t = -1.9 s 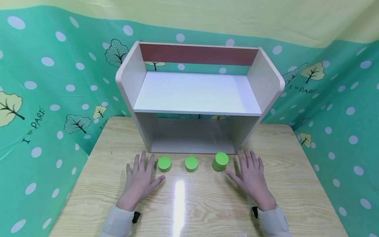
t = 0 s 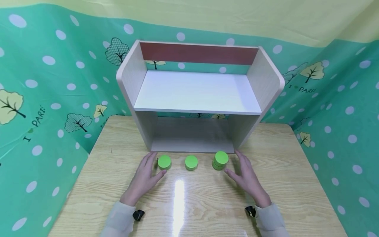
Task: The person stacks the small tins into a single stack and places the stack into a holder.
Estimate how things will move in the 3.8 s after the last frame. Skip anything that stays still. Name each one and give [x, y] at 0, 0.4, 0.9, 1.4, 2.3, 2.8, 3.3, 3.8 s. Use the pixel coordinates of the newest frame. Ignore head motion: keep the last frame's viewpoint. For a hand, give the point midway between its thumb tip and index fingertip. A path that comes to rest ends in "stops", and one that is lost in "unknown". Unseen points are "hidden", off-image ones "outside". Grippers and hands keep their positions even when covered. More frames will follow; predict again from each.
left hand: [158, 162] [159, 162] [160, 163] [160, 162] [161, 162] [162, 162] [164, 160] [167, 159]
right hand: [229, 161] [227, 162] [223, 162] [220, 162] stops

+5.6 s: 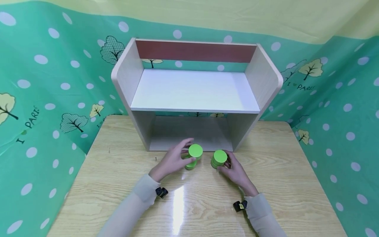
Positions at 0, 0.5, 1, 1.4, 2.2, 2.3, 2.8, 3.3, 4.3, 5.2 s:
small green round tin: [195, 152] [203, 151] [211, 150] [218, 151] [223, 153] stops
left hand: [193, 150] [201, 148] [210, 148] [216, 148] [221, 150] [222, 150] [219, 150] [204, 148] [187, 156] [187, 160]

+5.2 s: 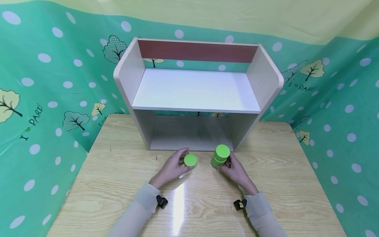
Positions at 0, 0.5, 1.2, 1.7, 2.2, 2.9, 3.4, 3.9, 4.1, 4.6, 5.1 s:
small green round tin: [191, 161] [190, 161] [191, 161] [190, 160] [191, 159] [194, 156] [195, 154] [197, 152] [198, 151] [202, 148] [205, 145]
left hand: [188, 159] [187, 159] [187, 159] [187, 159] [188, 157] [190, 155] [191, 153] [193, 150] [195, 149] [199, 146] [203, 144]

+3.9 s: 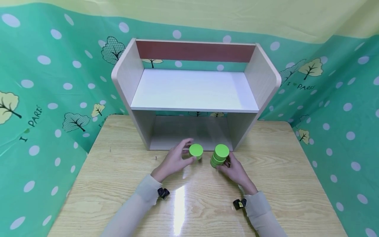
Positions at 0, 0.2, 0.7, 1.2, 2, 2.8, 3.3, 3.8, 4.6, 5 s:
small green round tin: [196, 151] [197, 151] [201, 148] [204, 145] [215, 143] [223, 145] stops
left hand: [192, 150] [194, 149] [198, 146] [202, 143] [213, 141] [221, 143] [222, 143] [223, 144] [217, 146] [213, 150]

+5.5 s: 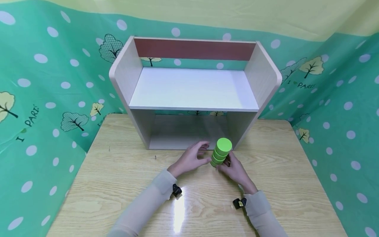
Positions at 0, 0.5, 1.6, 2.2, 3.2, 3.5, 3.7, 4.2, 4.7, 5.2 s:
small green round tin: [221, 155] [221, 155] [221, 155] [221, 155] [221, 155] [220, 154] [220, 155] [216, 156] [210, 157] [204, 157]
small green round tin: [224, 146] [224, 146] [224, 146] [224, 146] [224, 147] [222, 147] [222, 146] [219, 147] [212, 148] [206, 147]
pair of stacked green tins: [217, 161] [217, 161] [217, 161] [217, 161] [217, 162] [216, 162] [216, 161] [213, 162] [208, 163] [202, 163]
left hand: [208, 152] [208, 154] [212, 158] [213, 159] [214, 158] [214, 159] [213, 159] [210, 160] [204, 160] [198, 160]
right hand: [216, 160] [217, 160] [217, 159] [218, 159] [218, 159] [218, 159] [218, 160] [214, 160] [209, 161] [204, 160]

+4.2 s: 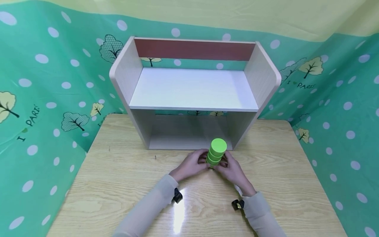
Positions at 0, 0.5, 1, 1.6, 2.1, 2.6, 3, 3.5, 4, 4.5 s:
small green round tin: [216, 155] [210, 156] [204, 157] [199, 156] [198, 155] [199, 152] [199, 150] [200, 147] [201, 143] [202, 138]
small green round tin: [219, 147] [212, 148] [205, 147] [201, 147] [200, 145] [201, 142] [201, 139] [202, 135] [203, 131] [204, 124]
pair of stacked green tins: [213, 162] [207, 163] [202, 163] [198, 163] [197, 162] [197, 160] [198, 158] [199, 155] [199, 152] [200, 148]
left hand: [210, 159] [204, 160] [198, 160] [193, 160] [192, 158] [192, 156] [192, 154] [193, 152] [193, 149] [194, 144]
right hand: [214, 160] [209, 161] [203, 160] [199, 159] [199, 158] [199, 156] [200, 154] [201, 152] [202, 149] [203, 144]

